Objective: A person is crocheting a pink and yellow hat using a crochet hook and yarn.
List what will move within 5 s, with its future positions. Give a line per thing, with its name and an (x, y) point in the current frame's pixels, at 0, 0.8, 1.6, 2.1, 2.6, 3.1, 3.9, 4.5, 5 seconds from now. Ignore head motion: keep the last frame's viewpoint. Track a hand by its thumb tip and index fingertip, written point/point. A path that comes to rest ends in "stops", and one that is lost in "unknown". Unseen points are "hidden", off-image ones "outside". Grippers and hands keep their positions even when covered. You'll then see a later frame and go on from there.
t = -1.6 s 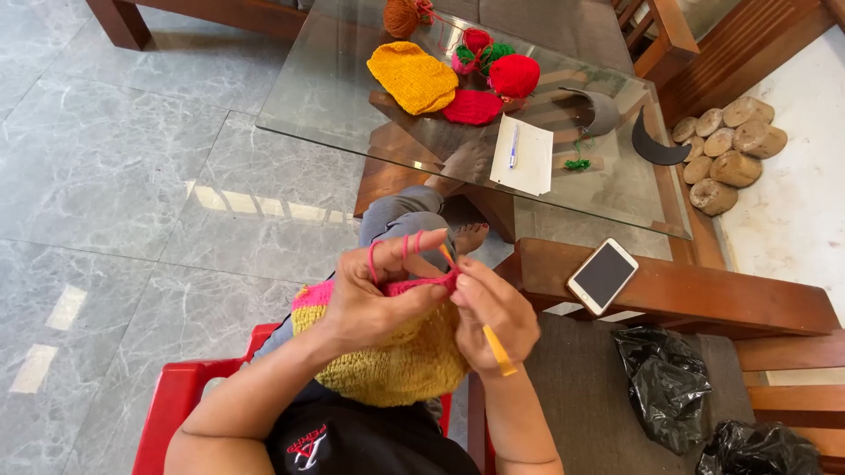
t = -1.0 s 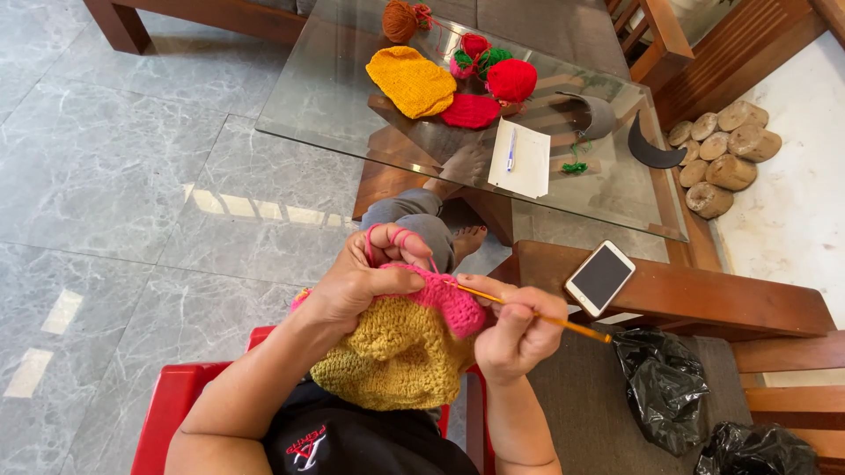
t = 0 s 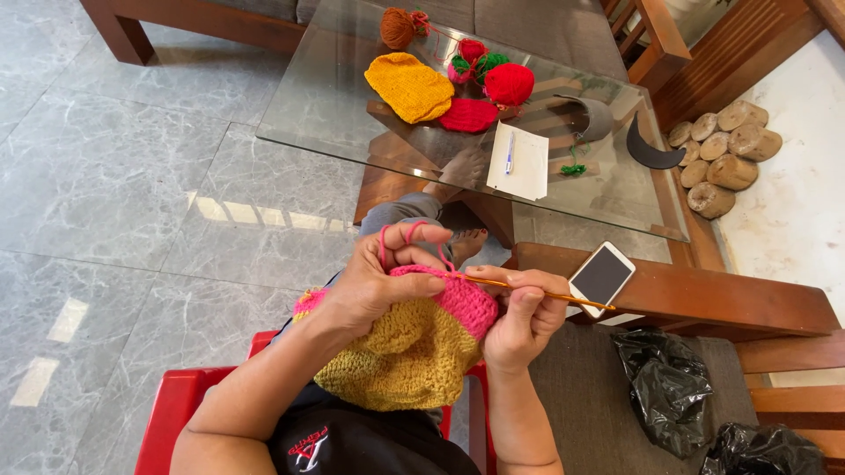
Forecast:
orange crochet hook: (531, 290) (473, 285) (515, 292) (518, 269) (519, 295) (523, 302) (518, 315) (533, 328) (533, 315)
left hand: (443, 288)/(444, 231) (457, 288)/(427, 198) (435, 285)/(439, 222) (402, 254)/(391, 271) (450, 288)/(424, 170) (472, 291)/(427, 182) (455, 293)/(437, 186) (434, 284)/(438, 205) (437, 291)/(453, 223)
right hand: (542, 292)/(517, 284) (460, 289)/(463, 281) (522, 291)/(505, 287) (533, 264)/(517, 265) (529, 294)/(516, 292) (525, 305)/(520, 296) (513, 312)/(509, 301) (529, 332)/(517, 314) (535, 318)/(517, 307)

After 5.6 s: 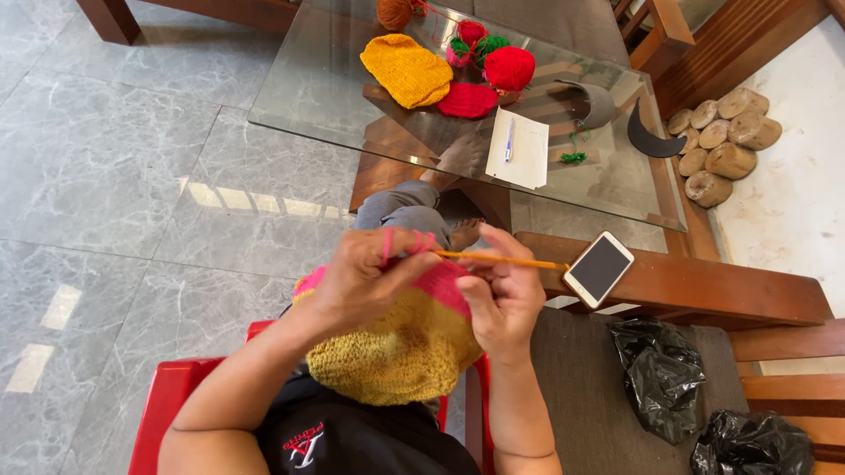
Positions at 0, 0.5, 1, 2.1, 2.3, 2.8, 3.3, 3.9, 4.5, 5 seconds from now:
pink and yellow crocheted hat: (393, 338) (375, 308) (384, 311) (407, 312) (409, 306) (406, 307) (389, 336) (391, 334) (384, 341) (384, 333)
orange crochet hook: (499, 260) (409, 192) (442, 216) (452, 216) (493, 231) (500, 234) (480, 284) (495, 253) (454, 291) (509, 294)
left hand: (434, 256)/(437, 254) (357, 192)/(350, 186) (402, 226)/(397, 225) (413, 226)/(409, 224) (452, 229)/(451, 229) (436, 242)/(421, 159) (439, 260)/(422, 181) (421, 281)/(422, 203) (431, 276)/(423, 208) (415, 268)/(413, 232)
right hand: (461, 277)/(484, 232) (488, 322)/(473, 316) (468, 283)/(473, 271) (520, 307)/(512, 292) (486, 241)/(488, 209) (487, 225)/(471, 228) (467, 274)/(466, 259) (501, 247)/(483, 252) (443, 280)/(437, 275) (501, 297)/(482, 285)

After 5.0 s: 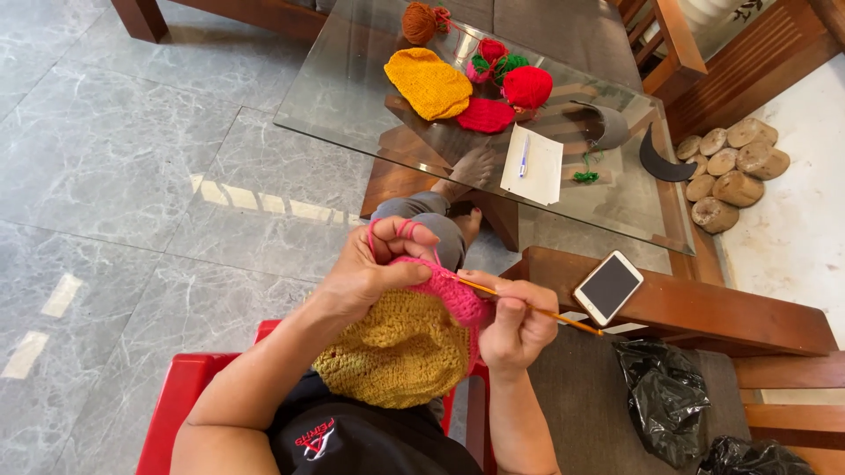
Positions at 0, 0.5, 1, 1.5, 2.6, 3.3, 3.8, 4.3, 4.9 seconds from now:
pink and yellow crocheted hat: (399, 335) (406, 333) (406, 344) (401, 344) (408, 338) (413, 347) (405, 347) stops
orange crochet hook: (526, 303) (517, 271) (513, 301) (497, 310) (538, 283) (529, 290) (499, 312) (538, 340) (533, 340)
left hand: (431, 273)/(431, 237) (417, 249)/(405, 260) (464, 293)/(449, 200) (450, 291)/(448, 217) (398, 230)/(395, 219) (462, 324)/(475, 216) (459, 292)/(459, 228) (440, 292)/(450, 252) (442, 300)/(452, 264)
right hand: (518, 305)/(499, 293) (517, 267)/(501, 266) (493, 290)/(489, 281) (484, 303)/(477, 290) (542, 277)/(526, 280) (526, 284)/(514, 283) (482, 308)/(483, 296) (529, 342)/(517, 324) (520, 341)/(510, 327)

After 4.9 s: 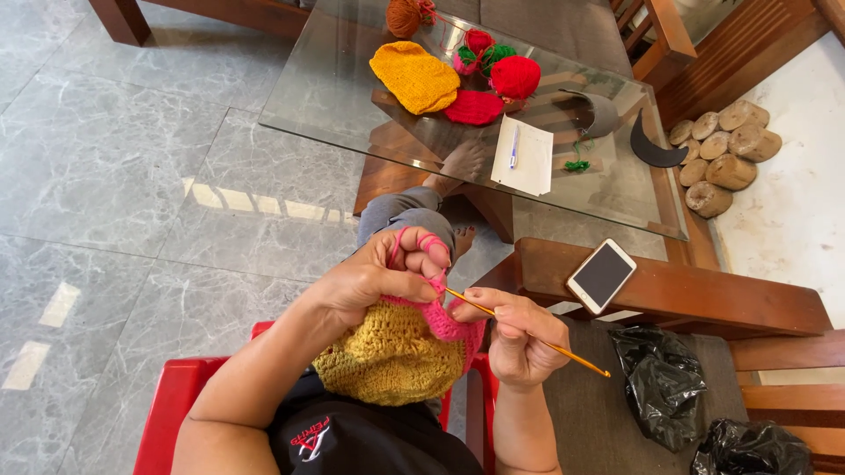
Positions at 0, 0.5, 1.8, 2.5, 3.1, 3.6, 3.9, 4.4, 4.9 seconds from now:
orange crochet hook: (526, 330) (505, 281) (531, 265) (511, 273) (510, 303) (489, 314) (521, 312) (498, 294) (489, 304)
left hand: (434, 293)/(443, 257) (453, 293)/(450, 256) (454, 314)/(458, 215) (444, 285)/(440, 227) (434, 276)/(435, 235) (427, 263)/(422, 228) (428, 278)/(418, 255) (457, 284)/(440, 200) (438, 282)/(428, 199)
right hand: (512, 331)/(502, 317) (503, 277)/(488, 275) (540, 259)/(525, 260) (515, 272)/(504, 266) (492, 296)/(475, 286) (469, 302)/(471, 288) (512, 310)/(503, 302) (486, 288)/(481, 278) (472, 301)/(466, 285)

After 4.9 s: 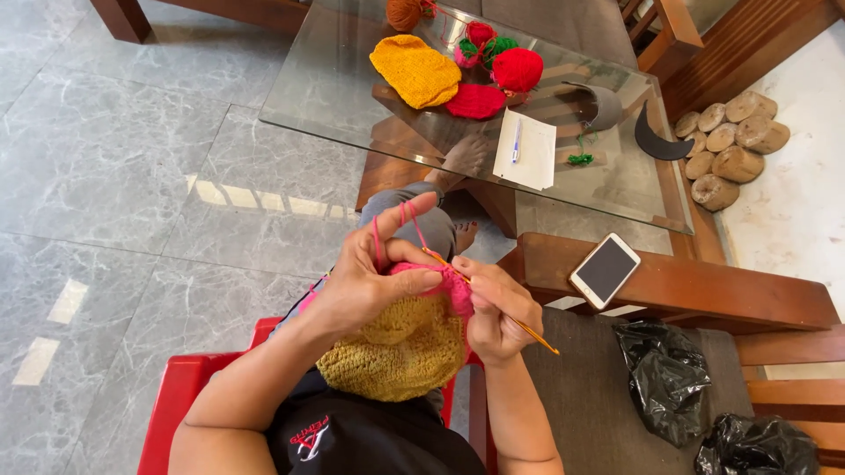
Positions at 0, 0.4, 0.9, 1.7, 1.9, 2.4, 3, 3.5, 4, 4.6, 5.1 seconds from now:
orange crochet hook: (491, 301) (512, 326) (516, 269) (491, 290) (484, 297) (526, 327) (525, 298) (524, 307) (518, 264) (521, 285) (523, 269)
left hand: (440, 279)/(430, 196) (431, 277)/(437, 218) (435, 273)/(440, 251) (465, 289)/(439, 201) (460, 289)/(443, 198) (433, 286)/(441, 217) (426, 289)/(448, 240) (416, 278)/(441, 235) (444, 284)/(453, 250) (456, 290)/(435, 188) (448, 294)/(447, 218)
right hand: (474, 298)/(469, 282) (496, 317)/(488, 300) (523, 265)/(507, 262) (477, 286)/(475, 278) (463, 295)/(465, 287) (514, 327)/(505, 308) (531, 301)/(513, 295) (521, 310)/(507, 299) (528, 261)/(510, 259) (504, 275)/(501, 266) (533, 270)/(515, 263)

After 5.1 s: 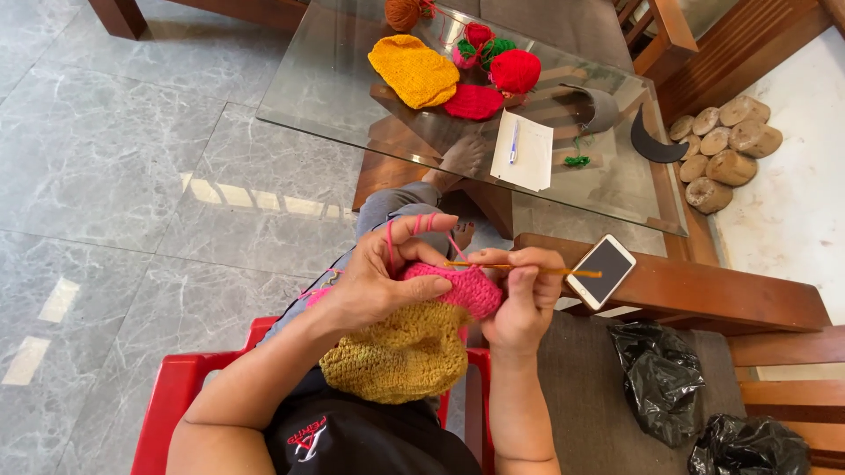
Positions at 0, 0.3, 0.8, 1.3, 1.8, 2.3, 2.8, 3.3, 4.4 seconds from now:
orange crochet hook: (523, 268) (526, 275) (463, 294) (508, 293) (525, 283) (484, 305) (511, 318) (507, 292) (502, 309)
left hand: (449, 292)/(449, 217) (444, 287)/(448, 226) (441, 273)/(444, 228) (438, 281)/(433, 248) (420, 258)/(409, 234) (464, 289)/(444, 211) (445, 283)/(448, 223) (451, 296)/(450, 254) (466, 285)/(399, 174)
right hand: (534, 268)/(516, 261) (532, 273)/(515, 271) (448, 281)/(447, 280) (502, 291)/(491, 285) (533, 279)/(514, 282) (459, 292)/(467, 288) (496, 312)/(492, 296) (500, 288)/(492, 284) (488, 296)/(486, 290)

